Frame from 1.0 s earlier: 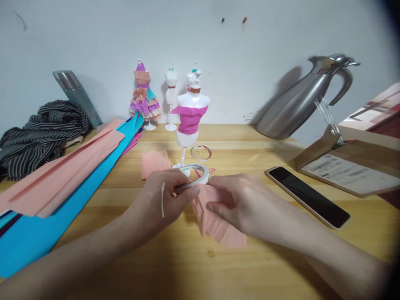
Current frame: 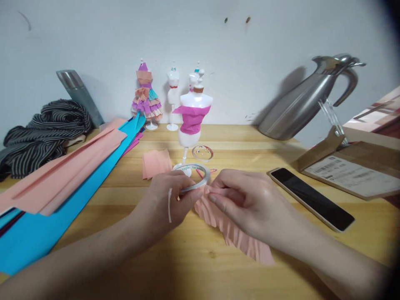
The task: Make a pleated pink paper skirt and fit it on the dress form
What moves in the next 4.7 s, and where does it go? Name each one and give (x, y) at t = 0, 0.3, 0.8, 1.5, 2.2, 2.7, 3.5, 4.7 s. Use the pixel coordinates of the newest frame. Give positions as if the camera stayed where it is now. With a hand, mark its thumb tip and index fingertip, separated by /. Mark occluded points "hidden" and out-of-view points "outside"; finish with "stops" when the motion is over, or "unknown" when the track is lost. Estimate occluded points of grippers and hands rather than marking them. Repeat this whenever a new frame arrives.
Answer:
pleated pink crepe paper: (233, 228) (231, 229) (232, 229) (230, 224) (220, 222) (219, 222) (224, 224) (217, 222)
left hand: (201, 188)/(191, 203) (202, 188)/(191, 204) (206, 192)/(200, 206) (207, 202)/(205, 209) (198, 187)/(188, 203) (195, 187)/(186, 203) (208, 193)/(198, 202) (199, 188)/(188, 207)
right hand: (213, 191)/(222, 203) (213, 191)/(220, 204) (213, 191)/(221, 200) (208, 192)/(226, 193) (207, 189)/(223, 196) (214, 194)/(225, 201) (212, 191)/(221, 200) (202, 191)/(219, 194)

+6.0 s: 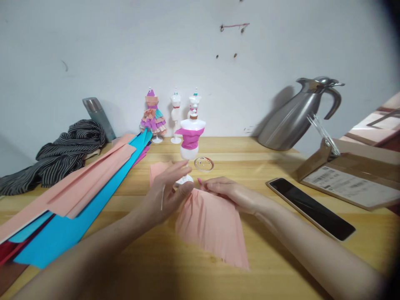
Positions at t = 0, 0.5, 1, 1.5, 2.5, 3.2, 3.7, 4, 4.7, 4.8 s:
pleated pink crepe paper: (212, 225) (207, 215) (212, 218) (213, 223) (218, 236) (215, 238) (220, 267) (220, 268) (219, 239) (220, 239)
white tape roll: (186, 187) (191, 173) (189, 178) (187, 185) (190, 202) (188, 204) (183, 230) (184, 230) (190, 200) (190, 200)
small pink paper piece: (160, 172) (160, 172) (160, 172) (160, 172) (166, 175) (148, 173) stops
left hand: (194, 181)/(195, 176) (186, 173)/(197, 189) (203, 211)/(201, 203) (199, 192)/(200, 204) (169, 181)/(167, 184) (176, 178)/(178, 172) (187, 177)/(184, 181) (186, 173)/(183, 178) (174, 160)/(181, 174) (178, 168)/(186, 180)
right hand: (203, 185)/(209, 199) (205, 185)/(204, 188) (204, 185)/(203, 191) (204, 180)/(206, 195) (199, 191)/(212, 208) (198, 193)/(209, 209) (193, 216)/(202, 234) (193, 214)/(200, 232) (200, 182)/(214, 200) (199, 182)/(214, 200)

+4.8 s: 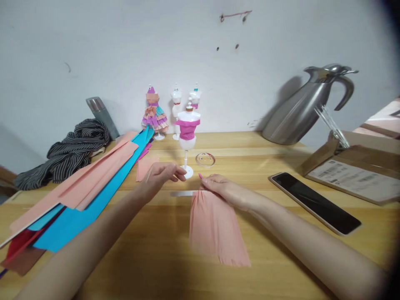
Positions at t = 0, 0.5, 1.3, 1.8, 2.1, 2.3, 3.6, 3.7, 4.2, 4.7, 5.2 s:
pleated pink crepe paper: (217, 229) (215, 229) (220, 223) (223, 226) (223, 219) (220, 216) (217, 235) (218, 234) stops
left hand: (177, 163)/(185, 175) (204, 200)/(191, 212) (198, 204)/(189, 215) (200, 211)/(190, 215) (197, 203)/(187, 209) (193, 199)/(185, 208) unknown
right hand: (198, 176)/(213, 193) (197, 180)/(205, 197) (198, 176)/(192, 176) (201, 178)/(197, 161) (203, 173)/(197, 166) (200, 188)/(212, 194) (201, 202)/(206, 212) (202, 202)/(210, 210) (203, 204)/(212, 211) (204, 208)/(215, 213) (202, 204)/(211, 213)

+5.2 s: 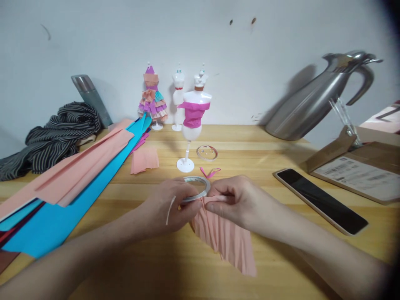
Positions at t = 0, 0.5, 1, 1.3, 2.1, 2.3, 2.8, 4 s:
pleated pink crepe paper: (225, 236) (225, 234) (223, 231) (222, 232) (223, 231) (224, 231) (224, 228) (227, 225)
left hand: (199, 200)/(184, 209) (200, 202)/(185, 212) (200, 201)/(187, 213) (198, 199)/(185, 210) (199, 201)/(190, 213) (200, 202)/(191, 214) (200, 203)/(192, 212) (203, 195)/(192, 205)
right hand: (207, 202)/(217, 212) (209, 203)/(222, 210) (206, 203)/(223, 208) (208, 204)/(224, 209) (211, 201)/(224, 204) (209, 200)/(226, 202) (203, 198)/(226, 197) (210, 197)/(227, 207)

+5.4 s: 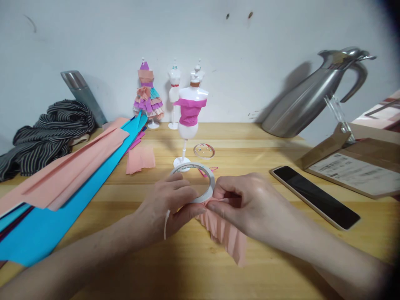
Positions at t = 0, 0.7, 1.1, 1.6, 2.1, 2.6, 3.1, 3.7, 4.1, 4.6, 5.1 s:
pleated pink crepe paper: (224, 231) (223, 232) (222, 230) (224, 232) (224, 232) (218, 228) (210, 238) (208, 244) (216, 240) (223, 235) (221, 232)
white tape roll: (193, 182) (191, 184) (190, 184) (192, 185) (190, 185) (195, 186) (196, 199) (197, 198) (192, 187) stops
left hand: (206, 206)/(198, 210) (205, 205)/(193, 210) (205, 205)/(192, 210) (207, 209)/(193, 214) (204, 208)/(189, 217) (199, 198)/(187, 210) (196, 195)/(179, 211) (197, 201)/(176, 207) (196, 198)/(177, 211) (202, 198)/(188, 207) (203, 201)/(186, 209)
right hand: (212, 200)/(226, 212) (208, 198)/(225, 211) (208, 199)/(224, 212) (210, 201)/(226, 214) (209, 200)/(225, 211) (208, 192)/(215, 197) (204, 202)/(210, 209) (204, 203)/(212, 211) (209, 199)/(218, 202) (209, 198)/(222, 204) (210, 203)/(220, 211)

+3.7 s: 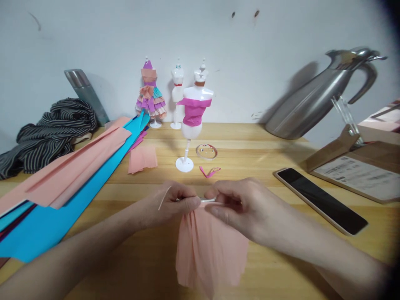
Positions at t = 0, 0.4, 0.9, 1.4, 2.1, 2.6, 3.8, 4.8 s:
pleated pink crepe paper: (211, 247) (220, 242) (227, 237) (224, 235) (225, 239) (225, 240) (214, 233) (217, 234)
white tape roll: (200, 199) (195, 188) (197, 185) (197, 186) (199, 188) (198, 189) (190, 189) (195, 189)
left hand: (200, 202)/(178, 208) (199, 199)/(180, 212) (206, 199)/(191, 208) (207, 202)/(189, 210) (211, 211)/(194, 212) (210, 210)/(194, 212) (201, 199)/(186, 212) (217, 215)/(192, 214)
right hand: (208, 205)/(215, 213) (212, 200)/(222, 204) (212, 200)/(225, 205) (213, 204)/(224, 213) (210, 209)/(214, 221) (208, 204)/(222, 213) (213, 203)/(226, 218) (212, 208)/(216, 222)

